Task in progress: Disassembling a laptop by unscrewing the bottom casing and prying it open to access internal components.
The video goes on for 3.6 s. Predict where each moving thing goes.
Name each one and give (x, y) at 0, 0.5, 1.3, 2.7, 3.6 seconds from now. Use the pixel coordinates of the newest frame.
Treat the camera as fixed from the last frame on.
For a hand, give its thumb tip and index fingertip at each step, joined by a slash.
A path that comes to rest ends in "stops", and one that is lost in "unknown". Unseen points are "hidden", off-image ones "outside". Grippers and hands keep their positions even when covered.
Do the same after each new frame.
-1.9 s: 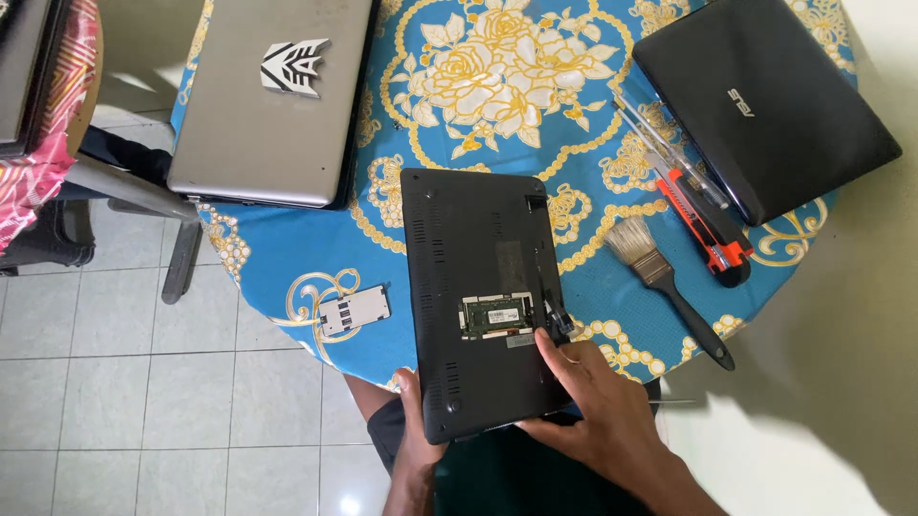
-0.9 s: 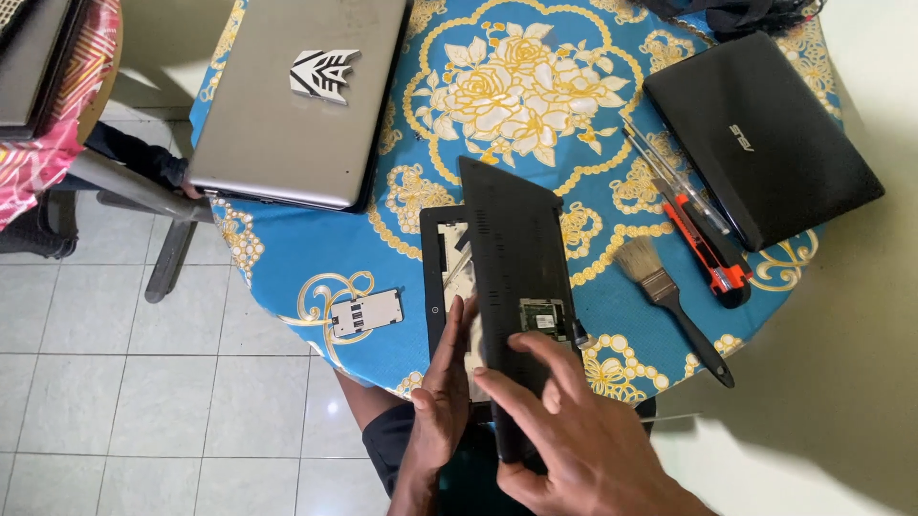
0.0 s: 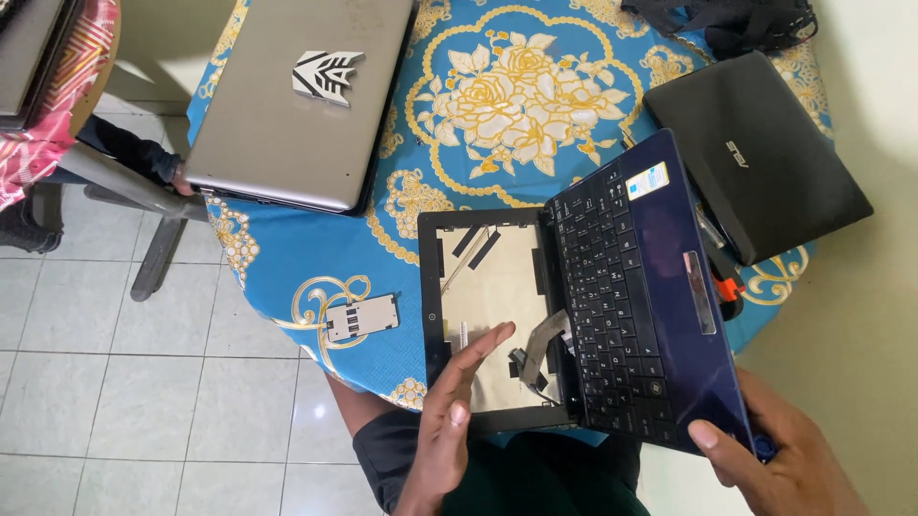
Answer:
dark blue and black netbook: (571, 308) (575, 303) (566, 290) (549, 331) (487, 361)
long screwdriver with blue cap: (760, 444) hidden hidden (745, 355) (767, 305)
left hand: (460, 402)/(493, 336) (414, 398)/(395, 347) (518, 425)/(510, 386) (470, 390)/(494, 369) (442, 427)/(428, 388)
right hand: (699, 406)/(697, 372) (722, 379)/(708, 402) (740, 339)/(706, 265) (636, 437)/(611, 413) (843, 387)/(855, 360)

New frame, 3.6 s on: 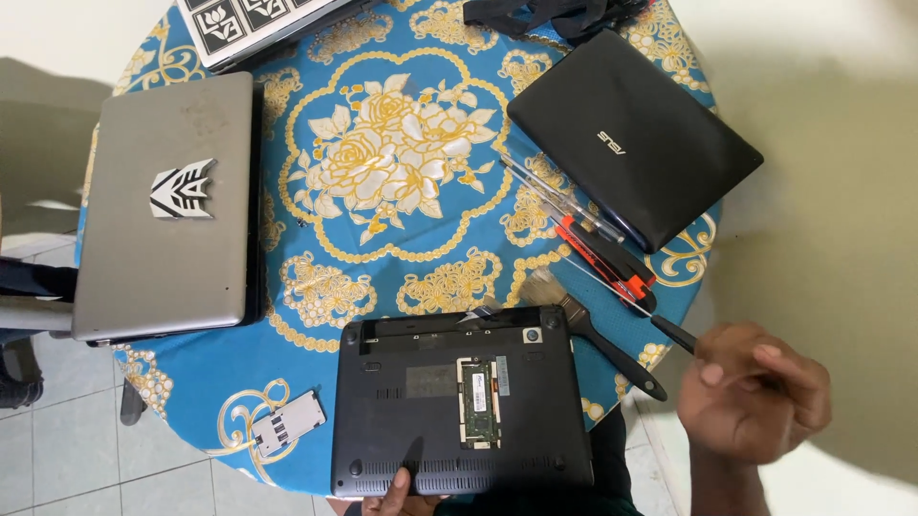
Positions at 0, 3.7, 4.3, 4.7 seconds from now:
dark blue and black netbook: (459, 404) (433, 475) (480, 484) (480, 485)
long screwdriver with blue cap: (660, 322) (615, 308) stops
left hand: (429, 489)/(407, 452) (414, 515)/outside outside/(432, 487) outside/(430, 478)
right hand: (762, 384)/(760, 359) (580, 465)/(576, 396) (605, 478)/(609, 417) (600, 482)/(604, 421)

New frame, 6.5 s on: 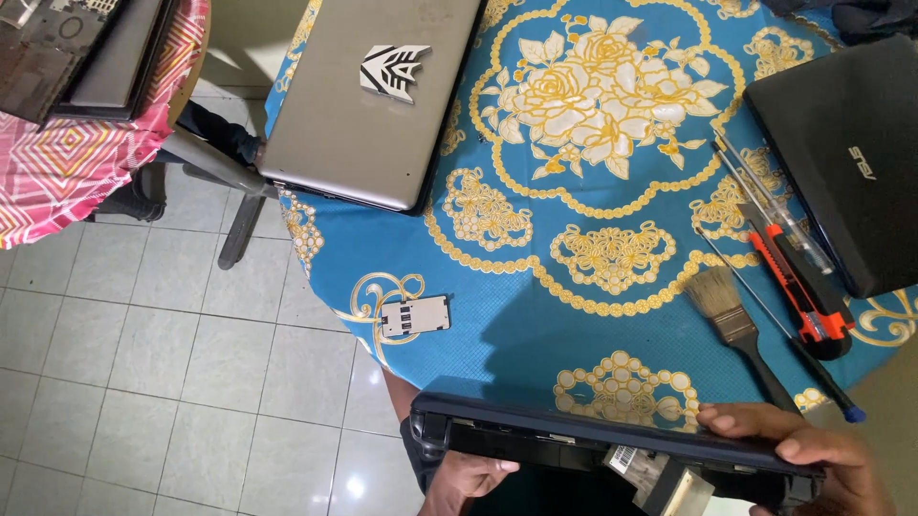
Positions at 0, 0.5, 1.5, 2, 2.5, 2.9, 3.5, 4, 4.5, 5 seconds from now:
dark blue and black netbook: (614, 451) (623, 450) (567, 419) (580, 389) (594, 354) (571, 383) (565, 377) (557, 352) (552, 355) (543, 356)
left hand: (518, 462)/(513, 445) (516, 464)/(516, 452) (535, 452)/(540, 419) unknown
right hand: outside/(784, 448) (808, 498)/(789, 449) unknown

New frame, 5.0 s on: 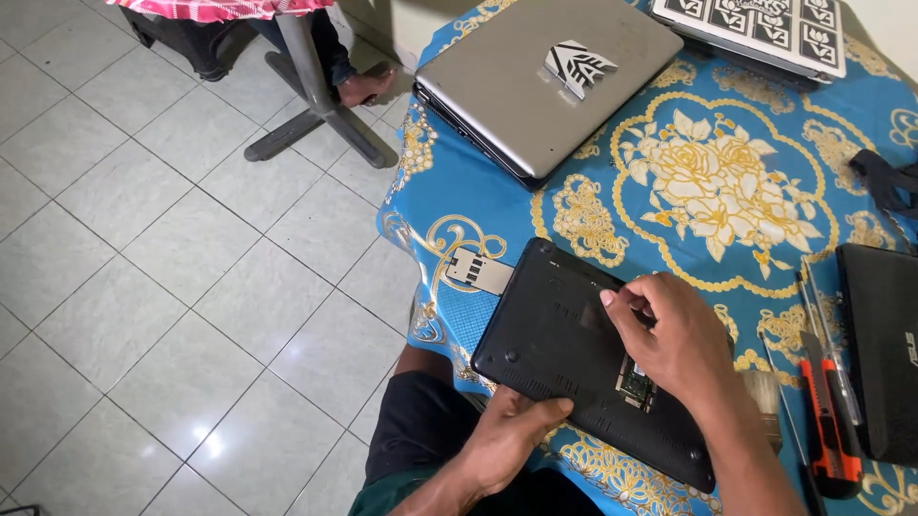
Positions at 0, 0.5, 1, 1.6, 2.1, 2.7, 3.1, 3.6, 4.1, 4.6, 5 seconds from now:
left hand: (566, 401)/(572, 380) (554, 424)/(552, 373) (564, 427)/(557, 369) (563, 422)/(547, 362) (567, 423)/(555, 367) (560, 425)/(541, 354) (562, 418)/(535, 350) (567, 416)/(542, 358) (588, 428)/(552, 365) (583, 429)/(537, 357) (578, 421)/(528, 353)
right hand: (606, 304)/(626, 308) (594, 281)/(626, 312) (593, 287)/(621, 311) (583, 401)/(572, 339) (573, 444)/(558, 376) (565, 430)/(541, 378) (563, 432)/(540, 379) (572, 436)/(546, 387) (606, 461)/(598, 399) (639, 462)/(609, 402) (671, 472)/(644, 411)

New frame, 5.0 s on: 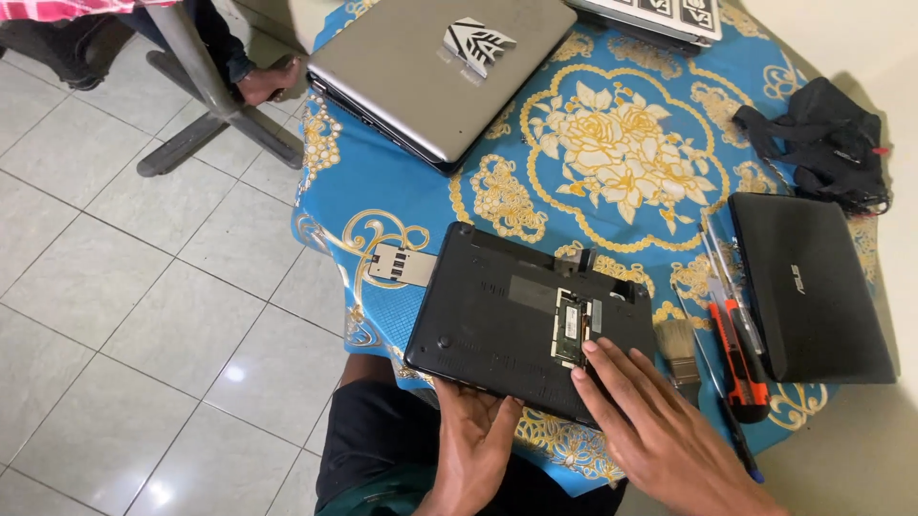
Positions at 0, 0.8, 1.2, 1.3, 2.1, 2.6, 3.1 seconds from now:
dark blue and black netbook: (528, 322) (542, 319) (549, 314) (551, 309) (562, 280) (552, 283) (548, 286)
left hand: (515, 395)/(460, 337) (520, 390)/(451, 333) (516, 394)/(436, 341) (515, 395)/(433, 343) (488, 389)/(418, 344) (453, 400)/(412, 370) (441, 397)/(413, 359)
right hand: (604, 426)/(571, 373) (691, 386)/(668, 318) (720, 289)/(685, 257) (720, 269)/(684, 244) (730, 192)/(697, 187) (748, 200)/(718, 205) (729, 208)/(706, 218)

